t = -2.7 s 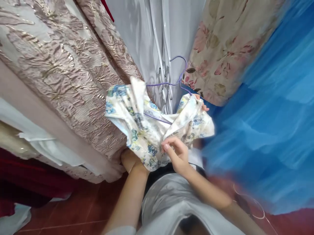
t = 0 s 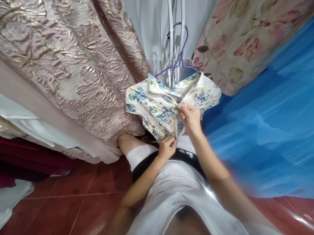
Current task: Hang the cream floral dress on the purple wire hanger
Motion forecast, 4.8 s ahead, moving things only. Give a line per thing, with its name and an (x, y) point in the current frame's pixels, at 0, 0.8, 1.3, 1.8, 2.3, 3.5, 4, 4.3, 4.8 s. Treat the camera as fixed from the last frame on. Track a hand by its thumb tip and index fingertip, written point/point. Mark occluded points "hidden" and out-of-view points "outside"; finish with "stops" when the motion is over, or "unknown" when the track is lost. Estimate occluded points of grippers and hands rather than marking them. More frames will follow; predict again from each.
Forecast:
cream dress with blue flowers: (169, 114) (171, 109) (169, 111) (178, 112) (194, 107) (187, 122) (166, 118) (164, 118) (161, 118)
left hand: (176, 140)/(173, 146) (163, 107)/(164, 97) (150, 59)/(148, 67) (138, 99)/(140, 104) (193, 115)/(193, 116) (155, 114)/(150, 118) (134, 97)/(135, 97) (132, 89)/(131, 92) (132, 85)/(129, 90)
right hand: (178, 107)/(178, 111) (176, 82)/(178, 90) (172, 103)/(174, 107) (170, 123)/(171, 124) (185, 122)/(179, 119) (218, 96)/(218, 99) (193, 101)/(198, 107) (191, 104)/(199, 110) (189, 107)/(197, 112)

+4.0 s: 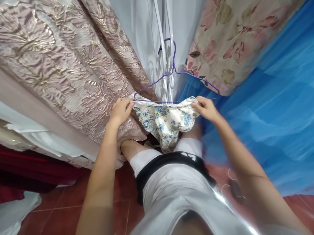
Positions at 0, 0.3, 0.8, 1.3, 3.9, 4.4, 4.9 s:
cream dress with blue flowers: (166, 121) (164, 121) (160, 122) (154, 122) (125, 135) (155, 117) (156, 113)
purple wire hanger: (174, 78) (174, 78) (173, 77) (172, 78) hidden hidden (163, 79)
left hand: (134, 104)/(135, 103) (132, 97)/(131, 99) (131, 93)/(129, 97) (139, 88)/(137, 84) unknown
right hand: (190, 104)/(195, 109) (188, 106)/(196, 112) (187, 109)/(195, 114) (185, 113)/(191, 118) (161, 130)/(159, 121) (191, 122)/(197, 115) (166, 128)/(168, 126)

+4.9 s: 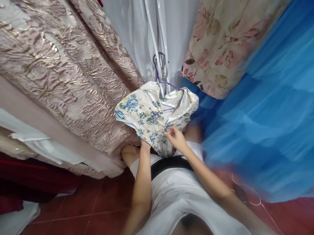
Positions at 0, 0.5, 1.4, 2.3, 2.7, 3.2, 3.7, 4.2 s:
cream dress with blue flowers: (155, 117) (158, 115) (161, 116) (163, 115) (173, 127) (185, 146) (168, 123) (165, 118)
right hand: (165, 133)/(167, 130) (164, 130)/(165, 133) (160, 93)/(162, 101) (167, 130)/(170, 135) (169, 143)/(171, 144) (183, 133)/(184, 135) (181, 86)/(185, 89) (175, 89)/(182, 91)

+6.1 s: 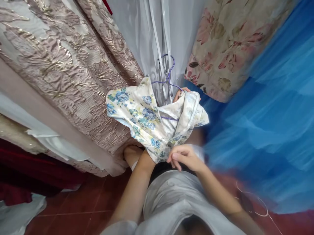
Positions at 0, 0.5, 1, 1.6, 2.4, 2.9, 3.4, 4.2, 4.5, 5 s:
cream dress with blue flowers: hidden (163, 122) (166, 117) (166, 117) (168, 118) (166, 117) (168, 120) (166, 119) (165, 118) (170, 117)
right hand: (171, 155)/(169, 164) (169, 140)/(169, 141) (170, 138)/(174, 143) (170, 134)/(175, 140) (174, 115)/(176, 120) (171, 92)/(174, 99) (166, 95)/(174, 104) (162, 95)/(166, 100) (164, 108)/(169, 112) (169, 138)/(173, 141)

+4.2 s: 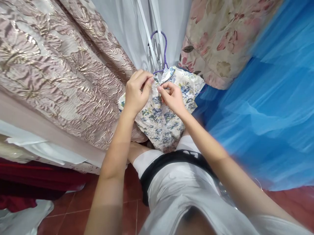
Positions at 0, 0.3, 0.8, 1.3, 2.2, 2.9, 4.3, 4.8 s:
cream dress with blue flowers: (163, 112) (162, 111) (167, 109) (178, 102) (197, 143) (157, 135) (169, 130) (159, 130)
left hand: (156, 81)/(154, 83) (150, 73)/(150, 77) (116, 100)/(120, 106) (181, 99)/(182, 100) (199, 123)/(199, 127) (186, 136)/(185, 139) (143, 129)/(143, 128) (123, 121)/(123, 120)
right hand: (156, 86)/(161, 91) (160, 100)/(165, 104) (168, 132)/(172, 134) (169, 134)/(172, 136) (167, 147)/(167, 147) unknown

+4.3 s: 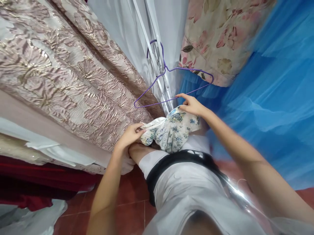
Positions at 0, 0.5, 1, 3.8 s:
cream dress with blue flowers: (172, 129) (161, 130) (158, 125) (137, 163)
left hand: (146, 129)/(147, 128) (127, 122)/(126, 121) (135, 101)/(135, 95) unknown
right hand: (181, 107)/(175, 98) (176, 110)/(171, 101) (169, 111)/(165, 105) (162, 143)/(156, 120)

